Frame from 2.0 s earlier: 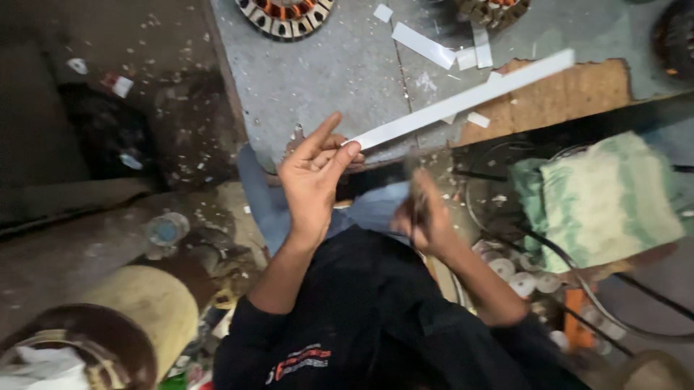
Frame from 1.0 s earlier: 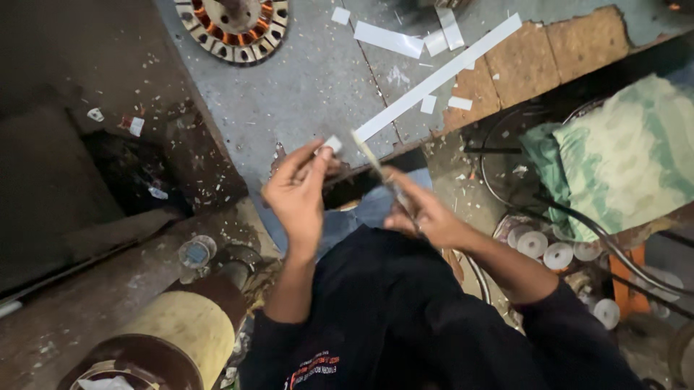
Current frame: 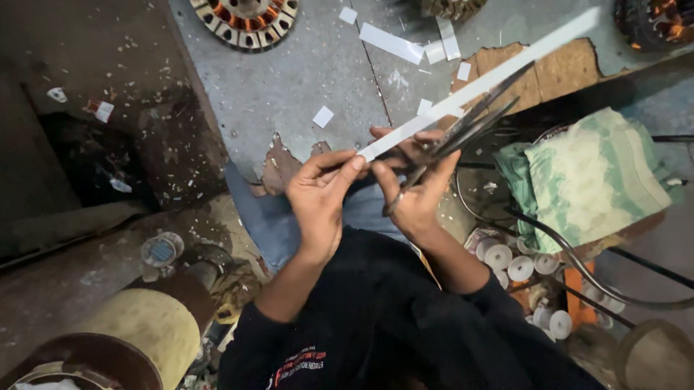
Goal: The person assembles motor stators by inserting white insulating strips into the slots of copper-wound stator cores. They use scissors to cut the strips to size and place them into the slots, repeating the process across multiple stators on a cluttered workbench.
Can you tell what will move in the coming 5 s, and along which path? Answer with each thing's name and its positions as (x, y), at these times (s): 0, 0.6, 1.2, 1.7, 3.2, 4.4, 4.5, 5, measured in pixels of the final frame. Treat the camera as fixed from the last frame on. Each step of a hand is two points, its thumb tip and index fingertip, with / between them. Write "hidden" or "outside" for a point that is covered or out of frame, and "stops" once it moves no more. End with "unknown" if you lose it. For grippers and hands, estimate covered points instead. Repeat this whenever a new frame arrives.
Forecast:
large metal scissors: (455, 135) (476, 116) (460, 133) (386, 202) (353, 133) (454, 117) (459, 119) (479, 114)
long white insulating strip: (477, 87) (449, 103) (461, 98) (441, 102) (466, 100) (456, 101) (455, 106) (448, 112)
left hand: (354, 162)/(351, 151) (352, 181)/(356, 167) (352, 167)/(347, 147) (340, 159)/(336, 145) (340, 153)/(335, 140) (358, 160)/(363, 146) (362, 160)/(367, 145) (360, 173)/(364, 159)
right hand: (380, 165)/(422, 143) (372, 166)/(420, 134) (366, 162)/(416, 137) (392, 257)/(384, 195) (389, 146)/(385, 110) (388, 146)/(433, 118) (393, 144)/(438, 116) (384, 158)/(434, 128)

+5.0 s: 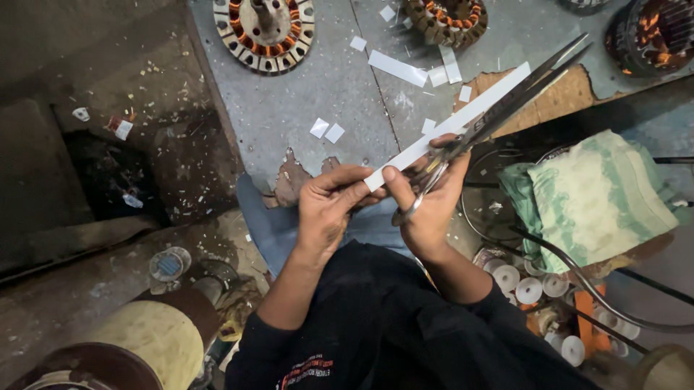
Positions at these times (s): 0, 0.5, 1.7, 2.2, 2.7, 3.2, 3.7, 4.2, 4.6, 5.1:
large metal scissors: (477, 128) (486, 133) (409, 218) (383, 204) (385, 210) (369, 99) (397, 160) (466, 132) (474, 126) (470, 153)
long white insulating strip: (448, 127) (453, 120) (425, 113) (428, 115) (427, 113) (440, 97) (414, 127) (438, 130) (434, 137) (444, 139)
left hand: (364, 185)/(369, 171) (364, 185)/(365, 175) (345, 166)/(341, 150) (354, 171)/(352, 157) (352, 175)/(350, 163) (315, 159)/(314, 144) (349, 166)/(342, 150) (354, 184)/(359, 168) (359, 195)/(364, 180) (362, 189)/(357, 167)
right hand: (387, 170)/(435, 142) (386, 173)/(434, 144) (397, 242)/(412, 189) (391, 256)/(381, 198) (387, 249)/(382, 200) (392, 124)/(391, 81) (400, 176)/(411, 135) (381, 168)/(426, 140) (380, 181)/(427, 141) (376, 177)/(425, 153)

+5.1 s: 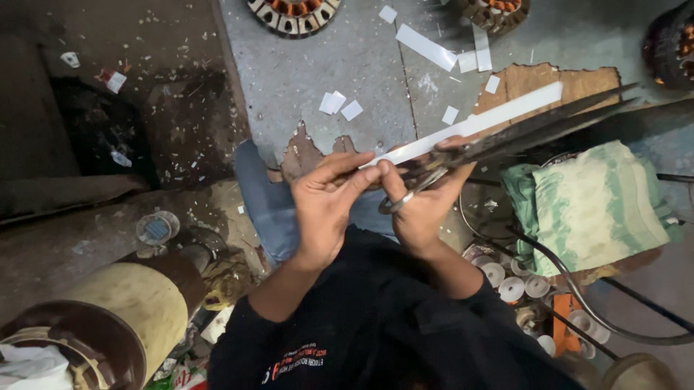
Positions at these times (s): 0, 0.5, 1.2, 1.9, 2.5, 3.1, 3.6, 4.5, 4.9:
large metal scissors: (488, 146) (397, 218) (381, 198) (413, 69) (449, 174) (470, 140) (489, 132) (488, 135) (470, 138)
long white insulating strip: (462, 129) (433, 113) (443, 91) (483, 75) (429, 114) (447, 139) (446, 144) (445, 148) (436, 142)
left hand: (371, 175)/(368, 152) (356, 157)/(353, 143) (357, 157)/(355, 145) (351, 162)/(353, 150) (357, 158)/(356, 145) (373, 172)/(380, 157) (376, 181)/(383, 167) (375, 189)/(379, 176) (374, 186)/(368, 154)
right hand: (386, 164)/(440, 143) (399, 269)/(398, 208) (382, 244)/(378, 192) (421, 100)/(429, 56) (392, 179)/(430, 156) (396, 163)/(441, 141) (401, 167)/(446, 142) (396, 178)/(442, 150) (388, 171)/(434, 147)

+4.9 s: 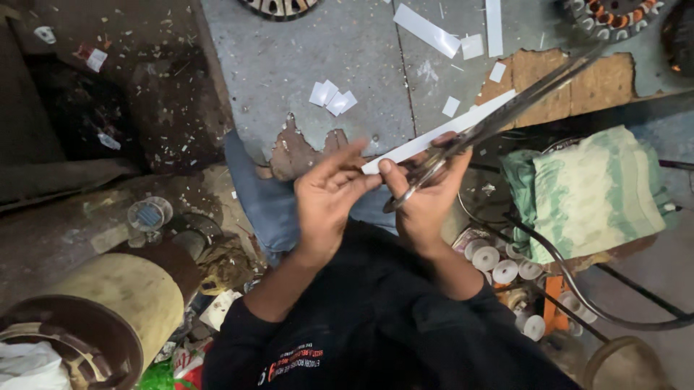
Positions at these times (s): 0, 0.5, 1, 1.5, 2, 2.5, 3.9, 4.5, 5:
large metal scissors: (477, 132) (406, 215) (388, 193) (432, 180) (409, 69) (404, 220) (511, 155) (402, 190) (388, 185)
long white insulating strip: (439, 133) (424, 109) (432, 115) (446, 81) (425, 99) (444, 152) (446, 138) (432, 122) (425, 115)
left hand: (371, 180)/(365, 146) (355, 151)/(353, 136) (362, 155)/(361, 140) (346, 139)/(344, 122) (373, 173)/(378, 160) (370, 166)/(375, 153) (378, 174)/(379, 148) (370, 149)/(370, 133) (367, 145)/(367, 131)
right hand: (387, 164)/(437, 140) (402, 260)/(407, 199) (395, 250)/(387, 190) (413, 189)/(430, 142) (436, 92)/(437, 48) (406, 180)/(422, 184) (395, 161)/(452, 141) (401, 251)/(401, 186) (385, 237)/(386, 181)

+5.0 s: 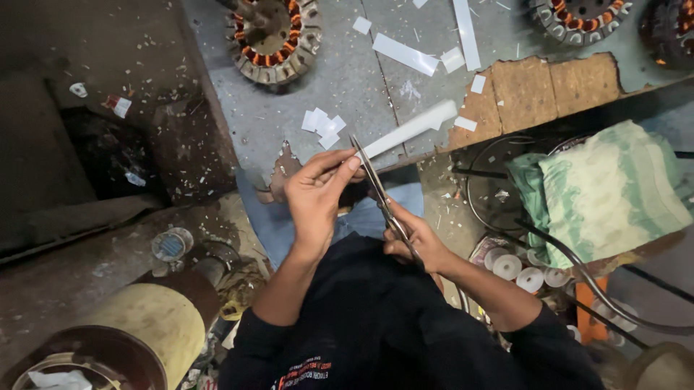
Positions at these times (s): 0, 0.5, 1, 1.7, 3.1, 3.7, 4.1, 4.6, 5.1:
large metal scissors: (383, 200) (440, 127) (392, 201) (458, 176) (398, 219) (384, 203) (433, 115) (386, 203) (440, 197)
long white insulating strip: (408, 131) (407, 96) (399, 148) (420, 160) (394, 133) (392, 134) (401, 96) (396, 154) (387, 153)
left hand: (353, 164)/(352, 151) (326, 144)/(324, 127) (373, 215)/(367, 195) (363, 187)/(364, 174) (349, 163)/(346, 149) (352, 166)/(351, 154) (332, 151)/(330, 133) (373, 213)/(372, 193) (355, 176)/(352, 165)
right hand: (384, 252)/(381, 196) (410, 161)/(435, 111) (415, 181)/(397, 159) (385, 183)/(424, 160) (401, 276)/(398, 210) (386, 251)/(382, 198) (410, 160)/(437, 110) (408, 181)/(392, 161) (388, 199)/(423, 173)

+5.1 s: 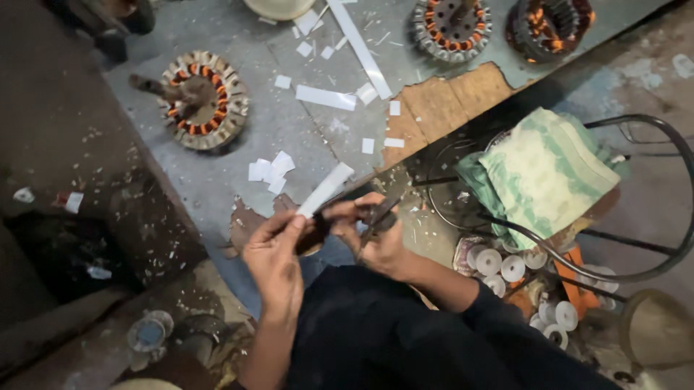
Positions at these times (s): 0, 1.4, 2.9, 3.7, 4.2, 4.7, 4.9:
large metal scissors: (380, 219) (405, 177) (366, 122) (361, 178) (307, 220) (353, 208) (331, 236)
long white insulating strip: (324, 192) (345, 199) (328, 117) (358, 156) (335, 179) (310, 202) hidden
left hand: (299, 219)/(294, 211) (314, 229)/(309, 213) (287, 189)/(285, 171) (317, 222)/(318, 207) (319, 228)/(319, 210) (283, 214)/(278, 206) (281, 205)/(279, 195)
right hand: (335, 233)/(358, 201) (333, 221)/(366, 189) (368, 155)/(366, 112) (388, 177)/(360, 156) (363, 206)/(340, 186) (355, 224)/(368, 195) (334, 232)/(343, 213)

